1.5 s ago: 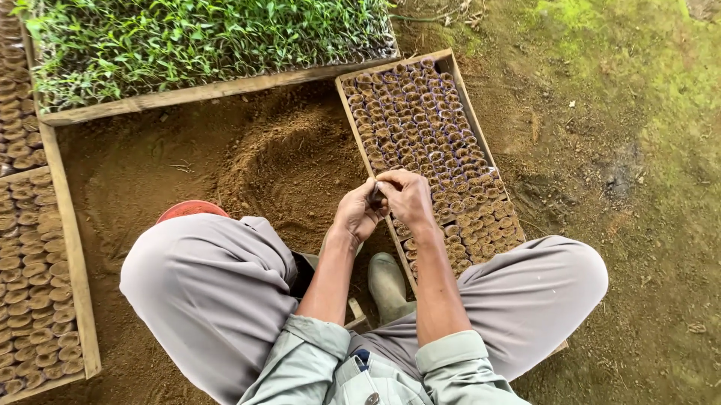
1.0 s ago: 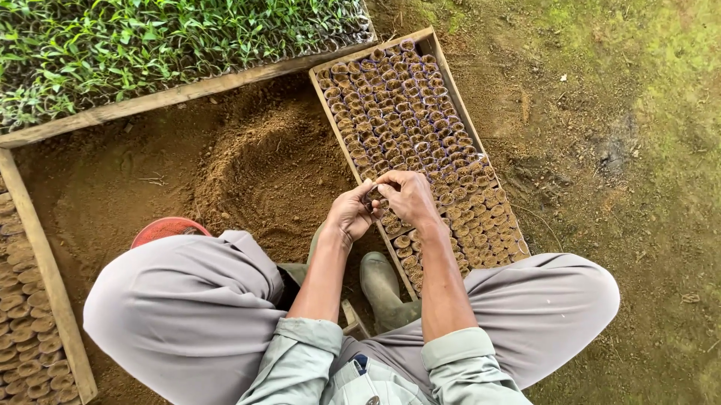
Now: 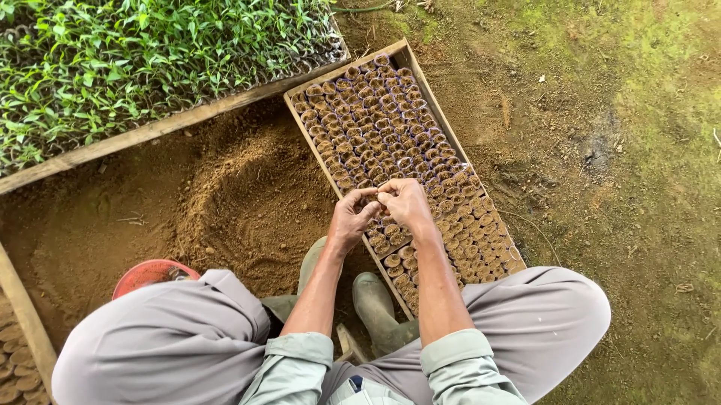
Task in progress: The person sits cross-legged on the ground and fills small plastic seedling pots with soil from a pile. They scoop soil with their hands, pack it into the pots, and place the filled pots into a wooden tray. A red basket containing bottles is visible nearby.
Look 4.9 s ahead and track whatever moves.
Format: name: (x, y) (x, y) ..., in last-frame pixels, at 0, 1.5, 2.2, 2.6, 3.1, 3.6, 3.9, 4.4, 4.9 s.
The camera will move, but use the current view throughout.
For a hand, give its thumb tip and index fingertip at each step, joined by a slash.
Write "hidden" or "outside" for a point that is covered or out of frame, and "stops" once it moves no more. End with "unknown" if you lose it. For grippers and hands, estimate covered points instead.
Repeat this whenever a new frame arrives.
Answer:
small plastic seedling pot: (373, 197) (387, 71) (390, 65) (410, 58) hidden hidden hidden hidden hidden
left hand: (378, 204)/(375, 189) (359, 114)/(355, 108) (350, 121)/(348, 118) (336, 162)/(339, 159) (282, 207)/(277, 210) (253, 265)/(263, 273) (248, 279)/(253, 279) (251, 278)/(260, 278) (253, 272)/(260, 272)
right hand: (381, 198)/(378, 195) (396, 74)/(381, 69) (396, 69)/(382, 59) (375, 132)/(378, 126) (298, 184)/(303, 180) (282, 244)/(287, 243) (248, 242)/(254, 241) (214, 283)/(220, 278) (198, 283)/(202, 285)

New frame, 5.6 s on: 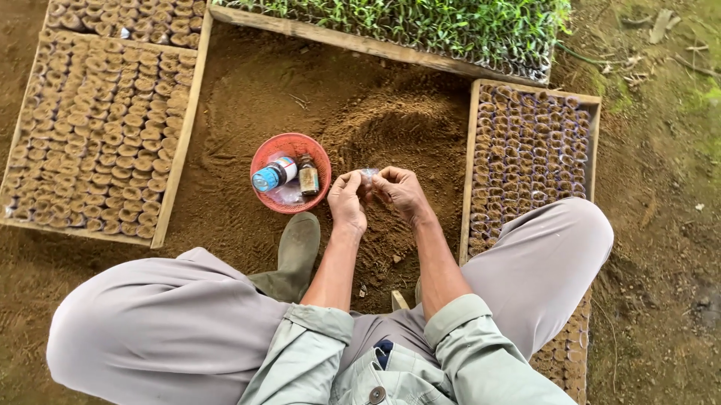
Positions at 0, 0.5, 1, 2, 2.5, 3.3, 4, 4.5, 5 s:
small plastic seedling pot: (367, 178) (380, 177) (382, 177) (382, 186) (387, 175) (382, 185) (339, 176) (334, 171) (337, 178)
left hand: (356, 172)/(357, 173) (377, 174)/(365, 164) (374, 174)/(361, 159) (376, 177)/(366, 161) (386, 181)/(387, 180) (375, 183)/(377, 187) (330, 176)/(334, 181) (327, 172)/(330, 175) (329, 178)/(333, 182)
right hand: (371, 177)/(374, 182) (383, 175)/(385, 183) (387, 179)/(387, 183) (392, 181)/(390, 179) (393, 173)/(396, 179) (385, 183)/(388, 186) (362, 196)/(366, 184) (347, 211)/(338, 199) (346, 208)/(361, 189)

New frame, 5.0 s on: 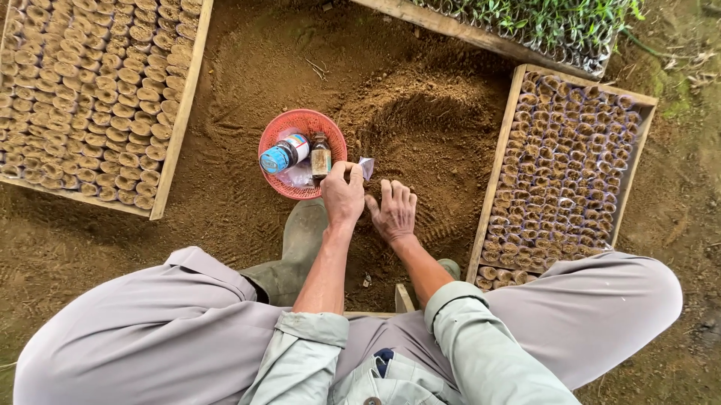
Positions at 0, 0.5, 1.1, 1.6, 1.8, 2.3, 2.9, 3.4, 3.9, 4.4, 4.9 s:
small plastic seedling pot: (365, 168) (369, 167) (386, 174) (392, 175) (392, 176) (394, 178) (395, 185) (386, 196) (376, 189) stops
left hand: (356, 167)/(359, 171) (359, 167)/(363, 171) (378, 172)/(381, 179) (393, 177)/(393, 185) (395, 178)/(395, 186) (395, 182)/(397, 188) (375, 180)/(381, 184) (380, 182)/(381, 177) (368, 176)/(372, 173) stops
right hand: (364, 196)/(384, 178) (361, 205)/(361, 198) (412, 178)/(407, 172) (408, 184)/(403, 172) (406, 186)/(400, 173) (400, 179)/(405, 178) (401, 190)/(402, 183) (390, 195)/(391, 189) (414, 148)/(418, 136) (387, 128)/(394, 113) (392, 194)/(387, 181)

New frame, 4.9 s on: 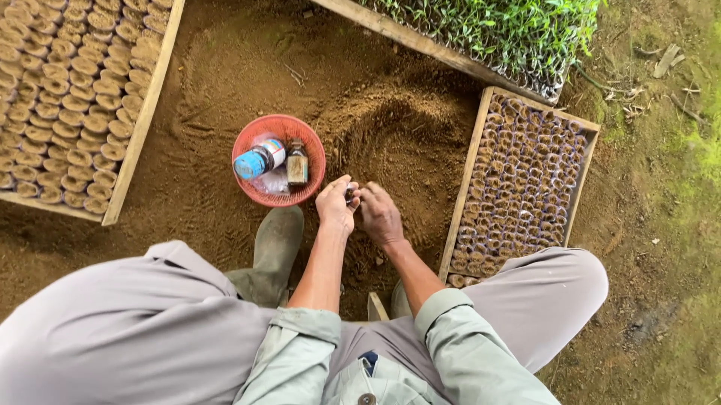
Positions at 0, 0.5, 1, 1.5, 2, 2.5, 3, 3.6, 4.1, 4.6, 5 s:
small plastic seedling pot: (350, 194) (350, 198) (359, 196) (369, 193) (370, 192) (372, 193) (373, 196) (374, 198) (373, 192) (379, 193) (363, 193)
left hand: (343, 179)/(345, 177) (345, 183)/(347, 181) (349, 182)/(355, 178) (361, 179)/(362, 178) (363, 180)/(363, 179) (367, 180)/(366, 180) (367, 184)/(371, 181) (372, 186)/(370, 184) (362, 182)/(372, 185) (364, 184)/(375, 191) (361, 183)/(364, 183)
right hand: (365, 203)/(361, 191) (369, 208)/(365, 186) (386, 200)/(388, 194) (380, 196)/(378, 191) (381, 199)/(379, 193) (386, 200)/(382, 192) (387, 195)/(384, 183) (381, 198)/(381, 195) (379, 198)/(377, 191) (378, 198)/(379, 196) (398, 191)/(399, 195)

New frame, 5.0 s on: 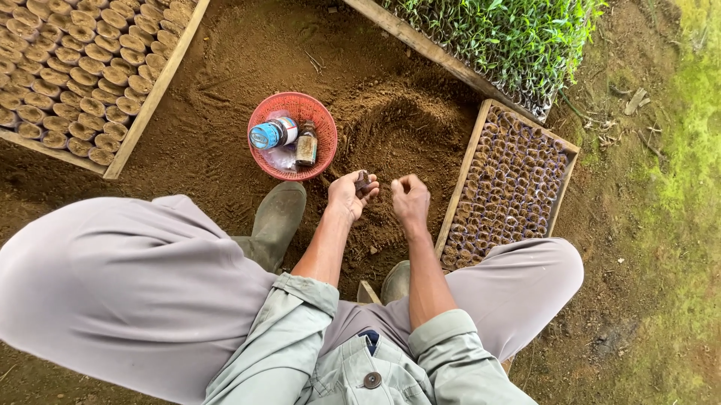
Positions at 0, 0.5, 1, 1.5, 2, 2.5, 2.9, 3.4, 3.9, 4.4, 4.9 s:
small plastic seedling pot: (362, 182) (357, 178) (364, 179) (373, 180) (373, 177) (374, 177) (373, 177) (379, 180) (376, 183) (362, 177) (356, 175)
left hand: (361, 172)/(363, 173) (349, 163)/(356, 166) (360, 162)/(364, 162) (370, 166)/(374, 163) (368, 165)/(374, 160) (366, 164)/(374, 159) (366, 163)/(374, 158) (365, 164)/(377, 174) (375, 170)/(380, 164) (354, 166)/(360, 160) (345, 161)/(353, 155)
right hand: (395, 183)/(395, 187) (358, 198)/(367, 192) (392, 185)/(390, 180) (391, 175)/(384, 168) (390, 177)/(382, 171) (391, 173)/(388, 165) (380, 184)/(378, 183) (384, 183)/(385, 182) (383, 174)/(389, 165) (378, 204)/(381, 209) (368, 183)/(373, 170)

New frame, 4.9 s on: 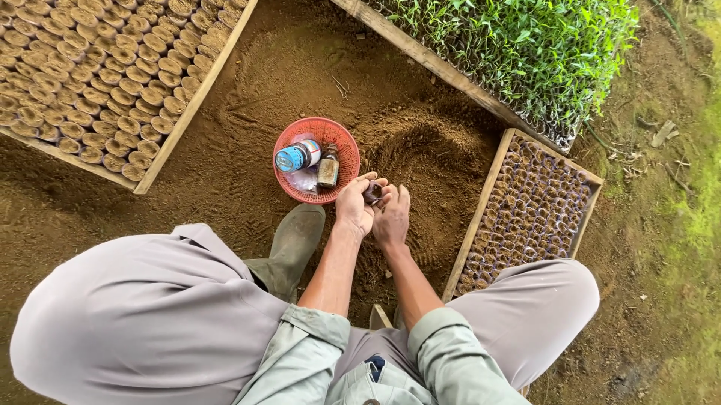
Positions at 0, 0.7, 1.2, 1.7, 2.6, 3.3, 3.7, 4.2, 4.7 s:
small plastic seedling pot: (373, 194) (380, 196) (394, 195) (397, 199) (409, 205) (414, 210) (417, 213) (417, 213) (381, 199)
left hand: (362, 179)/(371, 174) (372, 181)/(380, 176) (389, 182)/(393, 177) (394, 184)/(398, 180) (402, 186)/(407, 184) (412, 194)/(415, 189) (413, 196)/(417, 194) (411, 193)/(411, 195) (370, 177)/(386, 185)
right hand: (383, 201)/(389, 188) (387, 227)/(389, 222) (416, 198)/(412, 192) (413, 199)/(406, 192) (423, 202)/(420, 197) (425, 213)/(423, 210) (440, 212)/(441, 208) (418, 214)/(429, 204) (377, 230)/(383, 238)

